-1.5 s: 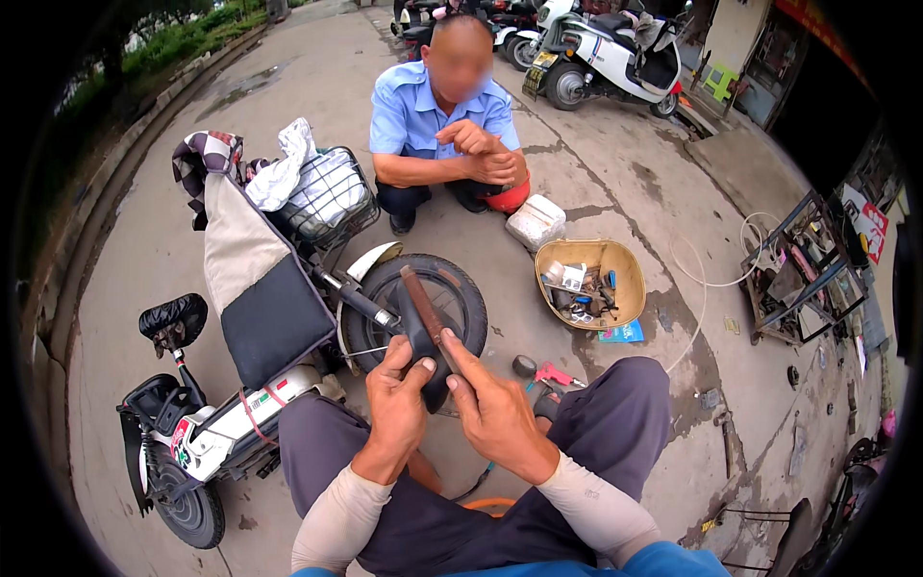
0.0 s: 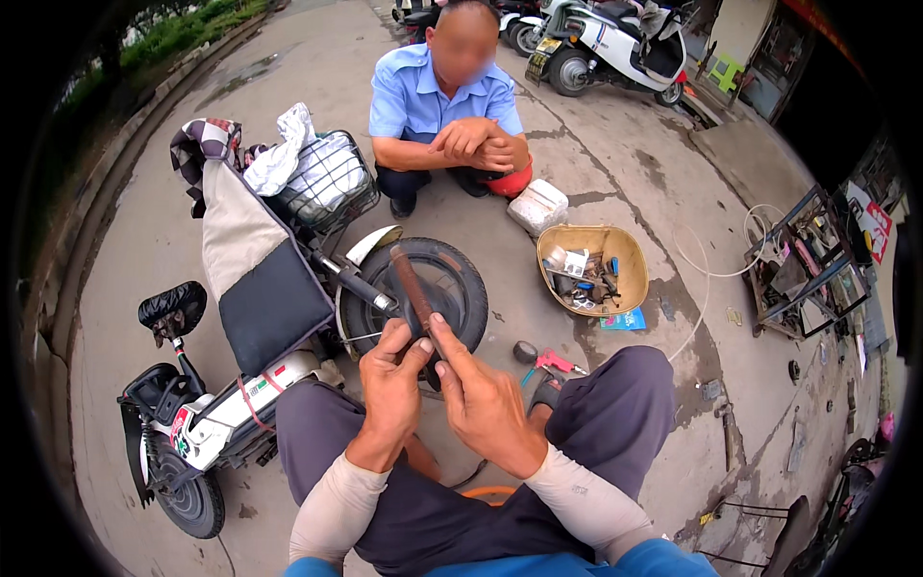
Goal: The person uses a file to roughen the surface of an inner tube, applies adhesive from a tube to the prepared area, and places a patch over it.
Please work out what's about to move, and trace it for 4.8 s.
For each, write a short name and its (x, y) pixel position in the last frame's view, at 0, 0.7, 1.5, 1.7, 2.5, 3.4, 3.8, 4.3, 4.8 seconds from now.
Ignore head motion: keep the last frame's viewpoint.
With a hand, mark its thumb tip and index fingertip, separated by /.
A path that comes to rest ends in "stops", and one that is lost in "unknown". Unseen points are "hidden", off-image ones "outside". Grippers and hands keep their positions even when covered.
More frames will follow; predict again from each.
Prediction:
rusty metal file: (425, 313) (430, 343) (478, 276) (466, 276) (430, 321) (444, 300) (431, 327) (445, 349) (435, 317)
right hand: (443, 375)/(439, 318) (450, 401)/(448, 350) (468, 311)/(491, 269) (453, 313)/(467, 282) (446, 377)/(443, 323) (461, 364)/(459, 313) (448, 383)/(445, 332) (468, 395)/(466, 345) (453, 369)/(450, 317)

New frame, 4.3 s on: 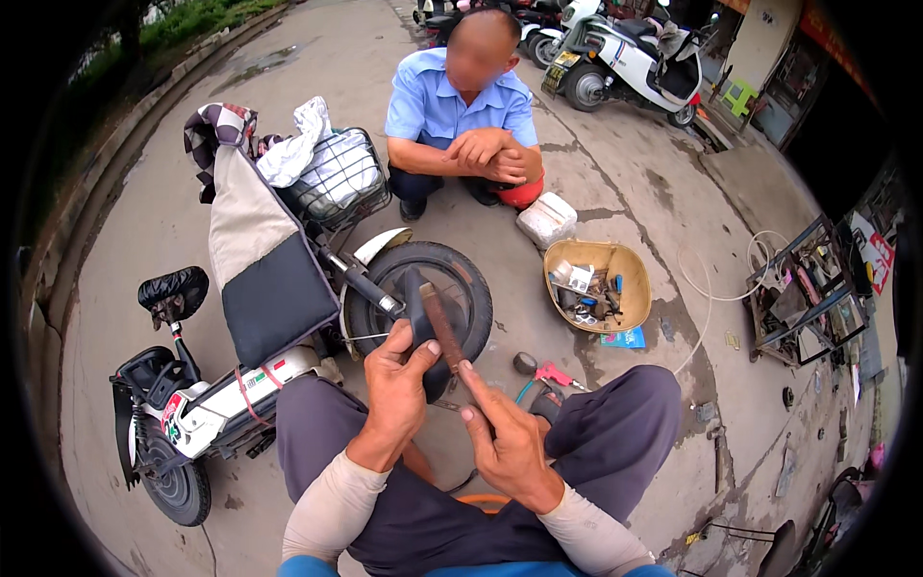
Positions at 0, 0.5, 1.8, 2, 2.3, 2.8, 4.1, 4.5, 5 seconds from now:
rusty metal file: (451, 353) (443, 321) (441, 334) (442, 325) (456, 356) (453, 328) (453, 323) (457, 312) (469, 323)
right hand: (471, 400)/(473, 350) (458, 373)/(458, 322) (455, 389)/(453, 339) (459, 382)/(457, 330) (473, 402)/(477, 353) (466, 382)/(465, 333) (460, 383)/(461, 337) (462, 366)/(467, 315) (474, 383)/(480, 333)

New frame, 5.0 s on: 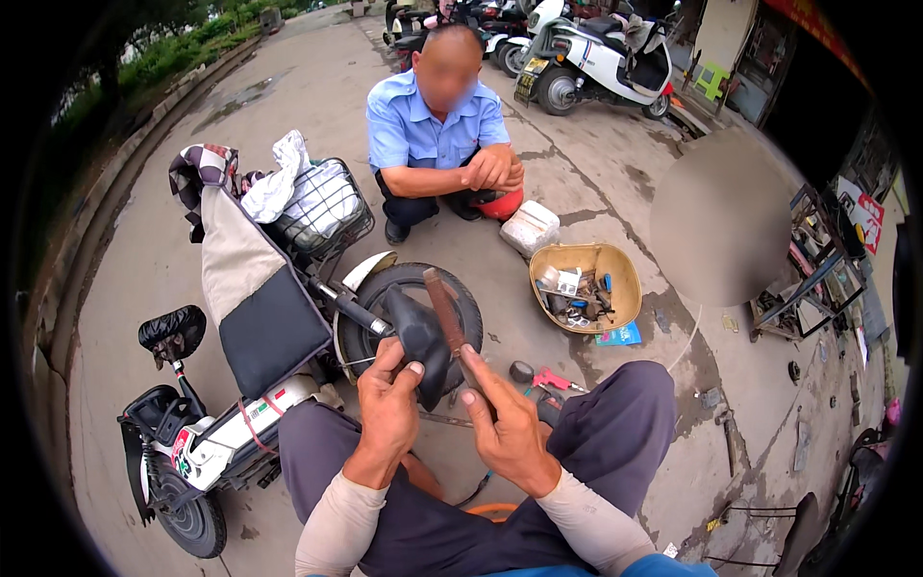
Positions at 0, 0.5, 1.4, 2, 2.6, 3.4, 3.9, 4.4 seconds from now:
rusty metal file: (454, 338) (454, 375) (442, 357) (426, 332) (438, 351) (450, 371) (434, 339) (440, 317)
left hand: (422, 369)/(431, 344) (434, 370)/(442, 342) (426, 375)/(436, 341) (422, 374)/(431, 348) (428, 374)/(432, 366) (427, 363)/(434, 347) stops
right hand: (465, 395)/(465, 346) (465, 420)/(461, 373) (458, 409)/(453, 362) (445, 383)/(438, 335) (455, 406)/(449, 360) (460, 418)/(458, 376) (449, 392)/(450, 344) (452, 366)/(453, 318)

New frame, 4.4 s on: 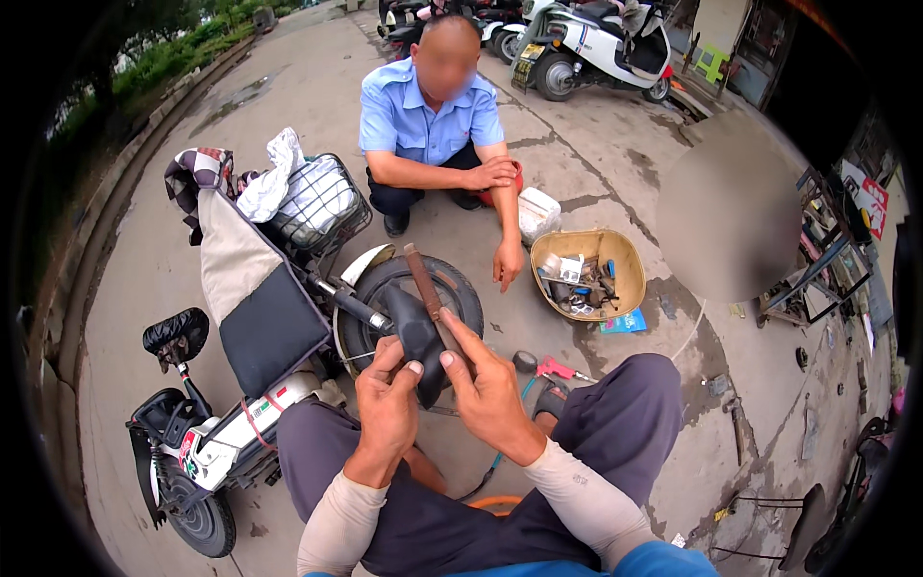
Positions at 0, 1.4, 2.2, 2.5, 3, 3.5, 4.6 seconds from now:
rusty metal file: (436, 310) (436, 354) (433, 335) (447, 374) (434, 334) (431, 323) (440, 356)
left hand: (420, 368)/(429, 339) (421, 360)/(428, 334) (430, 365)/(438, 342) (427, 363)/(433, 337) (429, 361)/(435, 337) (427, 364)/(430, 332) (436, 374)/(446, 351)
right hand: (449, 360)/(449, 312) (454, 407)/(450, 360) (454, 389)/(451, 338) (463, 418)/(464, 371) (452, 384)/(452, 334) (445, 373)/(444, 323) (458, 411)/(458, 359)

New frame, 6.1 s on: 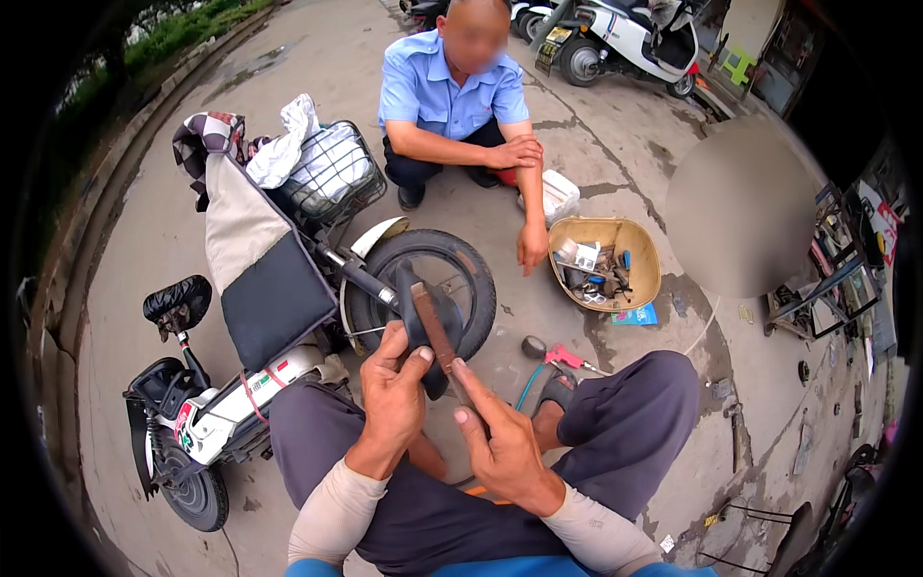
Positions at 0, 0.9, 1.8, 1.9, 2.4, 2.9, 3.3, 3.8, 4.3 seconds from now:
rusty metal file: (444, 355) (433, 311) (447, 351) (451, 359) (455, 349) (444, 296) (437, 303) (452, 317) (449, 355)
right hand: (460, 408)/(461, 358) (454, 368)/(446, 318) (461, 399)/(454, 348) (465, 407)/(459, 358) (466, 400)/(466, 351) (456, 361)/(455, 309) (452, 372)/(450, 320) (457, 384)/(458, 333) (458, 402)/(458, 351)

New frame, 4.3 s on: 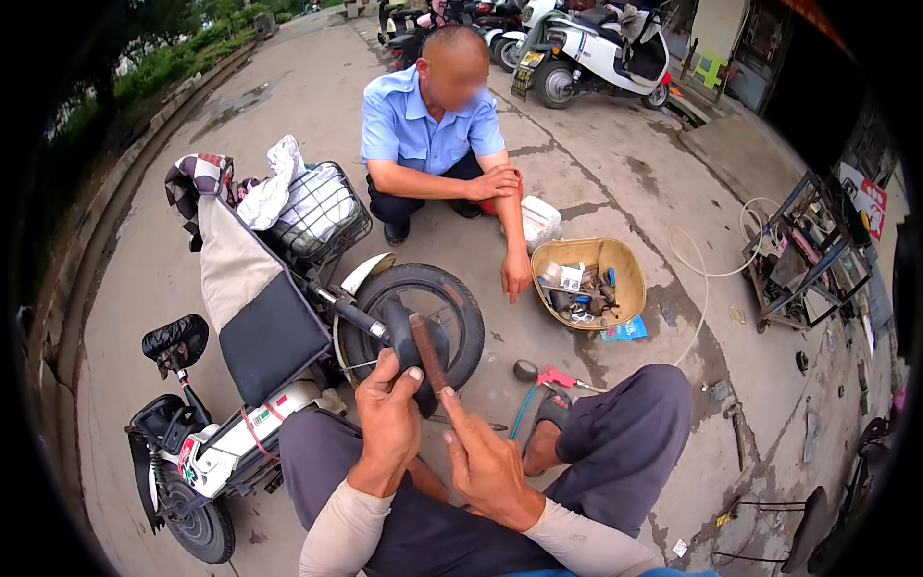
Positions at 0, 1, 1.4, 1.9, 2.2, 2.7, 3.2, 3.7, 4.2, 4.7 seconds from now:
rusty metal file: (438, 382) (425, 333) (436, 317) (439, 366) (443, 327) (447, 382) (470, 302) (453, 291) (456, 295) (464, 294)
left hand: (420, 371)/(425, 348) (415, 373)/(417, 339) (420, 372)/(422, 339) (420, 373)/(422, 339) (423, 366)/(425, 345) (423, 369)/(427, 352) (419, 385)/(420, 345) (426, 377)/(422, 345) (423, 390)/(414, 377) (419, 396)/(406, 387)
right hand: (450, 426)/(446, 378) (441, 401)/(441, 350) (450, 376)/(450, 326) (452, 411)/(450, 362) (457, 391)/(457, 340) (460, 426)/(454, 380) (468, 346)/(473, 310) (444, 336)/(449, 316) stops

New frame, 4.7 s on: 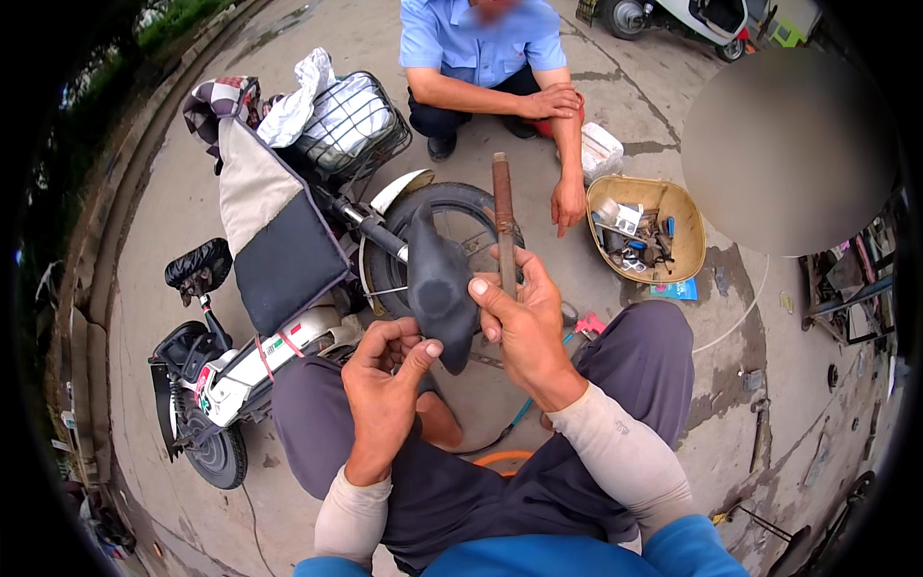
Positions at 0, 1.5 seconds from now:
rusty metal file: (505, 228) (467, 327)
black rubber inner tube: (438, 291) (419, 302)
left hand: (437, 344)/(423, 331) (443, 327)/(442, 299)
right hand: (474, 282)/(490, 254) (483, 386)/(494, 328)

